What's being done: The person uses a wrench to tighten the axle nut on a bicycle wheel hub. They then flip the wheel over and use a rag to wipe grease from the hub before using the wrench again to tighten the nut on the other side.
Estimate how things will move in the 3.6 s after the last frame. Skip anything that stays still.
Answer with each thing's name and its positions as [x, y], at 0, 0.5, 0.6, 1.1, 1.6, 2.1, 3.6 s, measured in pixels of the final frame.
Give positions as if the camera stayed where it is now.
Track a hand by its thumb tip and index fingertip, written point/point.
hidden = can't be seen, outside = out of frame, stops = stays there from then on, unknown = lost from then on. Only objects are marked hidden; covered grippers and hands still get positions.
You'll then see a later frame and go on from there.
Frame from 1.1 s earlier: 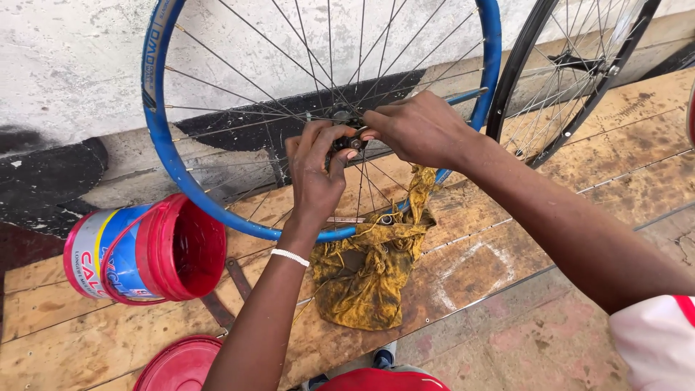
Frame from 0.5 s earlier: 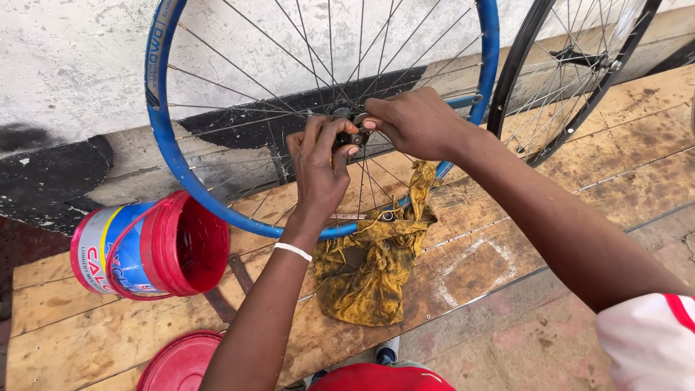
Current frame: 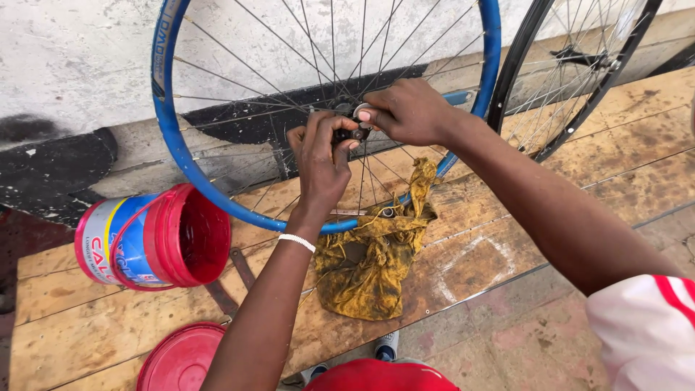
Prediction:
small metal wrench: [365, 115] [369, 119] [369, 120] [371, 136] [374, 141] [373, 155] [377, 149]
right hand: [359, 112]/[373, 118] [363, 139]/[367, 113] [363, 137]/[367, 113] [356, 144]/[359, 128] [366, 138]/[366, 126] [362, 142]/[361, 124] [365, 140]/[371, 134]

